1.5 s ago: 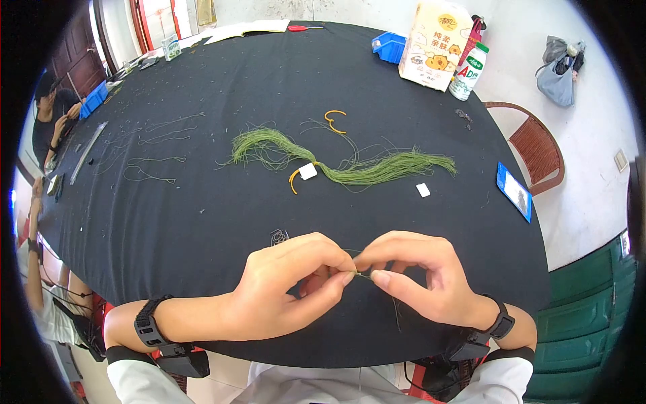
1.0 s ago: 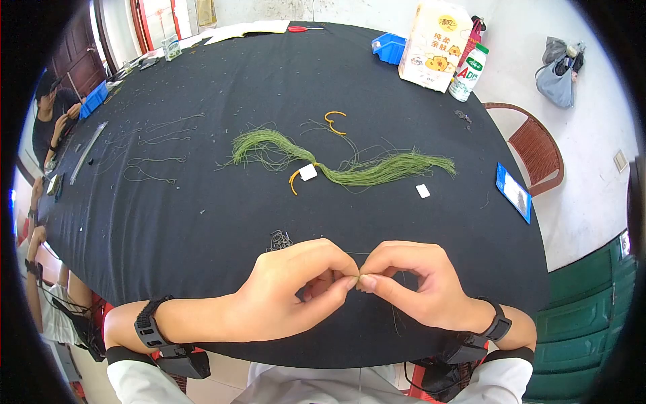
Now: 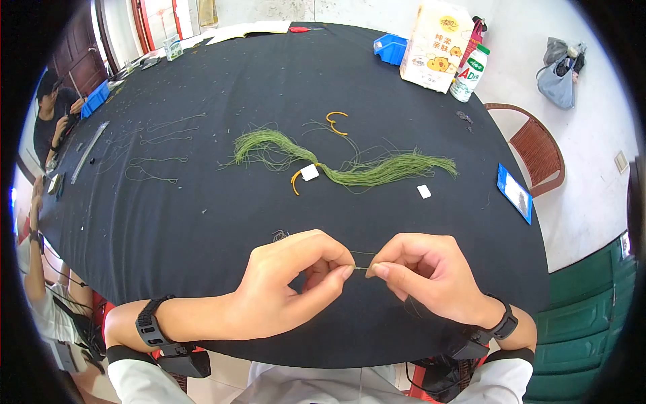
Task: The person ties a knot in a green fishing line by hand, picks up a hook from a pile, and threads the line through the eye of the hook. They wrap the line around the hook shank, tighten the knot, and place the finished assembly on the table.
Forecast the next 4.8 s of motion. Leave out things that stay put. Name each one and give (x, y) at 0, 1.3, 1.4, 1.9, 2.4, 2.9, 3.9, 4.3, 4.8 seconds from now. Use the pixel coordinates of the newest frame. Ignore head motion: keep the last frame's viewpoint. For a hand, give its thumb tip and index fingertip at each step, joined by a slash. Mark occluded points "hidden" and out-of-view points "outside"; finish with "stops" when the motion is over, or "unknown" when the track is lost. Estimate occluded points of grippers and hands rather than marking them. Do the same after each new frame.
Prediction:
single green fishing line strand: (362, 269) (365, 282) (364, 283) (363, 285) (363, 275) (365, 273) (368, 277) stops
left hand: (339, 274)/(343, 267) (345, 286)/(356, 278) (344, 287)/(355, 279) (348, 294)/(355, 282) (341, 282)/(349, 272) (341, 280)/(348, 269) (347, 286)/(355, 275) stops
right hand: (379, 271)/(372, 274) (375, 284)/(363, 285) (375, 284)/(363, 285) (372, 287)/(364, 288) (374, 280)/(366, 277) (381, 275)/(378, 273) (375, 284)/(388, 284) (376, 288)/(390, 286) (375, 286)/(375, 276)

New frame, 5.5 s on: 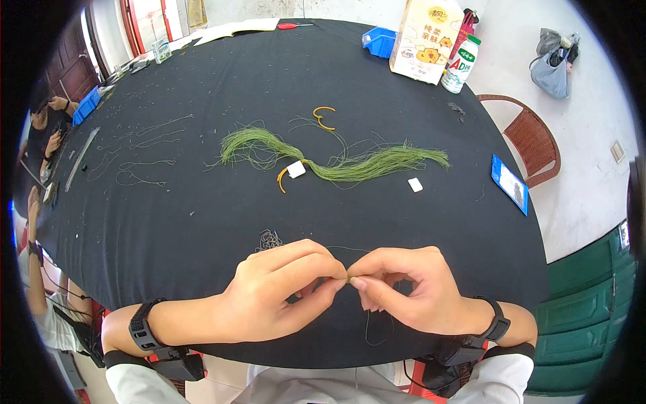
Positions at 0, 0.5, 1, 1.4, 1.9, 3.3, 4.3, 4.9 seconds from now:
single green fishing line strand: (349, 280) (349, 280) (351, 281) (348, 279) (349, 281) (346, 275) (348, 261) (346, 255)
left hand: (332, 284)/(341, 274) (331, 285)/(339, 276) (334, 287)/(342, 277) (328, 283)/(337, 275) (333, 286)/(337, 280) (335, 278)/(339, 273) (333, 265)/(337, 265) (327, 258)/(331, 255)
right hand: (359, 283)/(347, 278) (360, 282)/(350, 286) (360, 280)/(354, 289) (359, 282)/(353, 283) (361, 283)/(358, 279) (358, 282)/(356, 275) (363, 262)/(357, 267) (358, 278)/(347, 284)

